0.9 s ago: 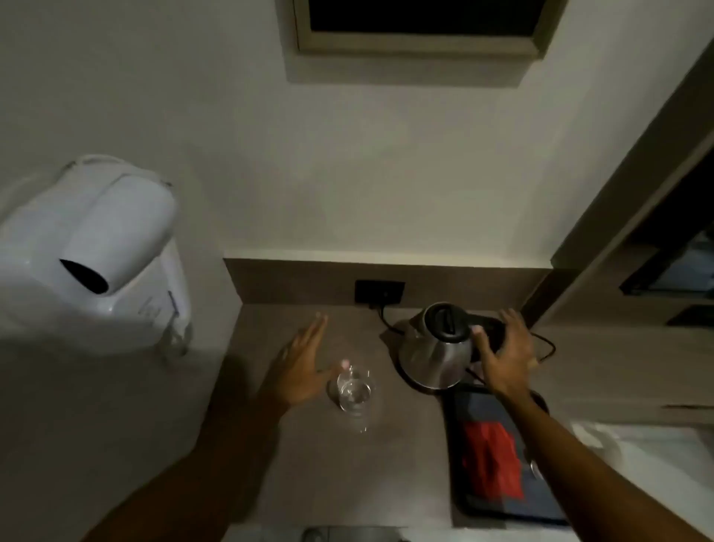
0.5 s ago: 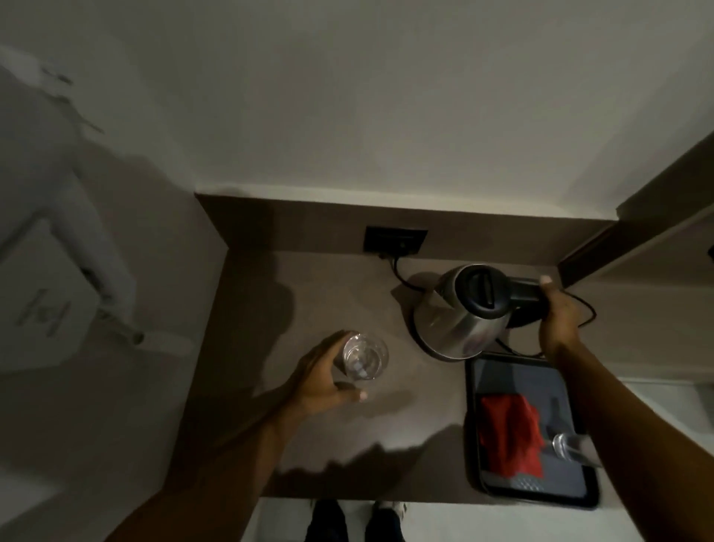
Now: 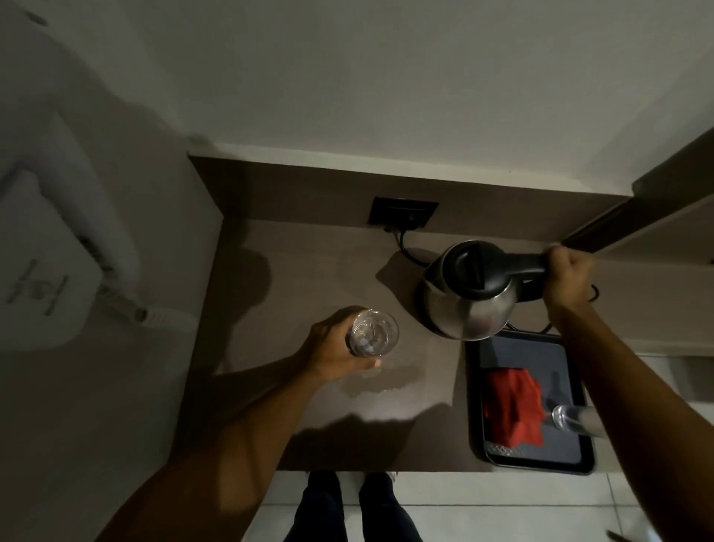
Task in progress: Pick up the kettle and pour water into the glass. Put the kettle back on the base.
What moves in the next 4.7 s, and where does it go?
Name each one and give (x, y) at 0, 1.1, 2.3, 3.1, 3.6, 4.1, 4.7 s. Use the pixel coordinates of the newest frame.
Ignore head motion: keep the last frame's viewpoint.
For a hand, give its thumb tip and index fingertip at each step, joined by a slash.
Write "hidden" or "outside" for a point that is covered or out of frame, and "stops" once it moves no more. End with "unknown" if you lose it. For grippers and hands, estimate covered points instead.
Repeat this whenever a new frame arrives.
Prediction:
steel electric kettle with black handle: (475, 289) (467, 308) (490, 300) (475, 308) (460, 317) (474, 288) (474, 286)
right hand: (549, 244)/(542, 268) (485, 254)/(504, 287) (500, 225)/(524, 262) (480, 241)/(508, 275) (508, 258)/(504, 292) (562, 256)/(548, 266) (559, 260)/(543, 262)

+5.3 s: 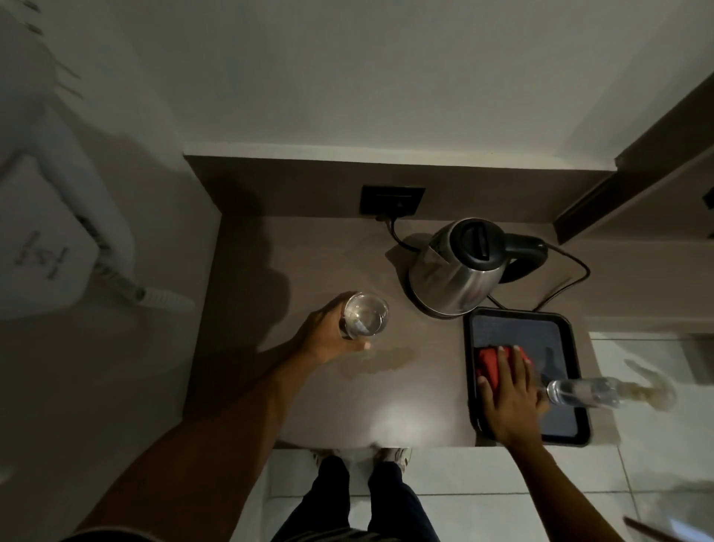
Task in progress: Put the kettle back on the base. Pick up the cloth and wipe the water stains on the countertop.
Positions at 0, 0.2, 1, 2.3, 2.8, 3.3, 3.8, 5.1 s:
red cloth: (505, 374) (503, 373) (430, 353) (346, 404) (315, 412) (400, 375) (401, 362) (295, 461)
left hand: (372, 349)/(360, 294) (365, 349)/(352, 296) (292, 366)/(282, 330) (279, 357)/(281, 332) (280, 360)/(283, 334) (269, 369)/(272, 341) (270, 368)/(273, 341) (275, 370)/(274, 343)
right hand: (482, 376)/(501, 350) (484, 374)/(504, 352) (413, 367)/(433, 338) (342, 423)/(328, 402) (309, 444)/(310, 410) (387, 387)/(407, 363) (396, 373)/(398, 347) (291, 459)/(281, 465)

